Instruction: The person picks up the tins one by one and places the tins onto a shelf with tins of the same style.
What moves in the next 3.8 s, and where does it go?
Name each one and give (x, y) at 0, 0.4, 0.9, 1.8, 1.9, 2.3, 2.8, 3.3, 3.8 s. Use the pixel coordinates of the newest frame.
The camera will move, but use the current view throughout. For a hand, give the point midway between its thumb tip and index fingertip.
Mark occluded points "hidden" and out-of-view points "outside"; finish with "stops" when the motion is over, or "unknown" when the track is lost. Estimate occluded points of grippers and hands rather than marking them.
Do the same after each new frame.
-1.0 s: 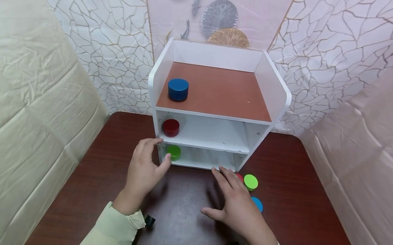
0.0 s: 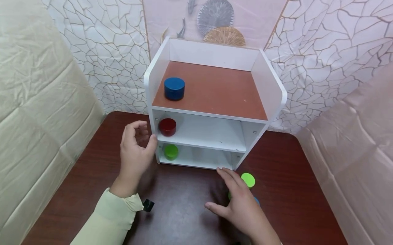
left hand: (155, 129) (154, 116) (157, 111) (155, 110) (155, 110) (156, 112) stops
right hand: (215, 185) (224, 185) (239, 187) (253, 212) (253, 214) (252, 220) (251, 222) (252, 222) (255, 220)

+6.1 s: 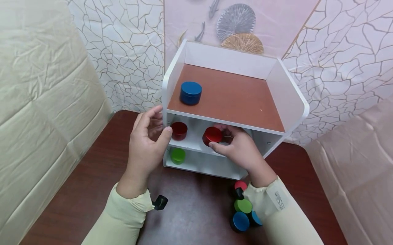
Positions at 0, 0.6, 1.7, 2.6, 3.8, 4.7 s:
right hand: (216, 137) (212, 134) (212, 134) (232, 151) (264, 179) (266, 210)

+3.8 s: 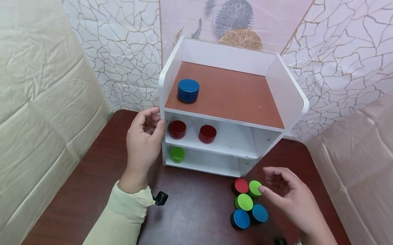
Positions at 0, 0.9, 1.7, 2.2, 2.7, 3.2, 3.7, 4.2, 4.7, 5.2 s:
right hand: (263, 177) (267, 207) (263, 211) stops

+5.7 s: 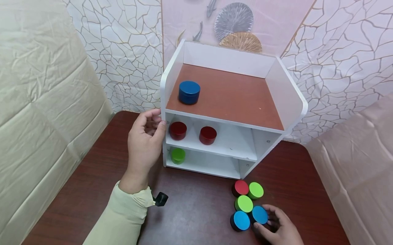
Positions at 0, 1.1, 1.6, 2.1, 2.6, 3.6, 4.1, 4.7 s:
blue round tin: (259, 216) (259, 216) (260, 216) (262, 214) (263, 212) (256, 200) (251, 189) (246, 171)
right hand: (260, 213) (260, 214) (262, 213) (264, 211) (265, 210) (256, 197) (252, 186) (248, 170)

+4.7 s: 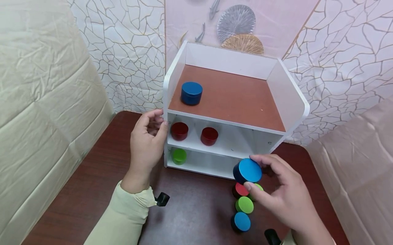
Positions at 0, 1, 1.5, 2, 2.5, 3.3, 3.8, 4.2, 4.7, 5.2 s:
blue round tin: (247, 172) (239, 128) (237, 110) (230, 99) (222, 95) stops
right hand: (250, 171) (243, 126) (240, 106) (232, 95) (226, 91) (227, 93) (226, 94) (226, 94) (231, 93) (244, 101)

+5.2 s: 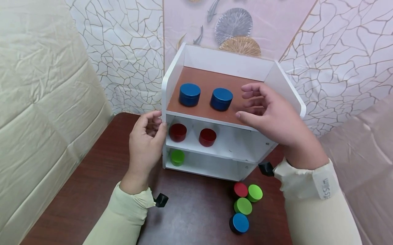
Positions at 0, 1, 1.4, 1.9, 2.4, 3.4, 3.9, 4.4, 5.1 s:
right hand: (242, 102) (251, 159) (252, 173) (246, 200) (251, 211) (247, 220) (244, 222) stops

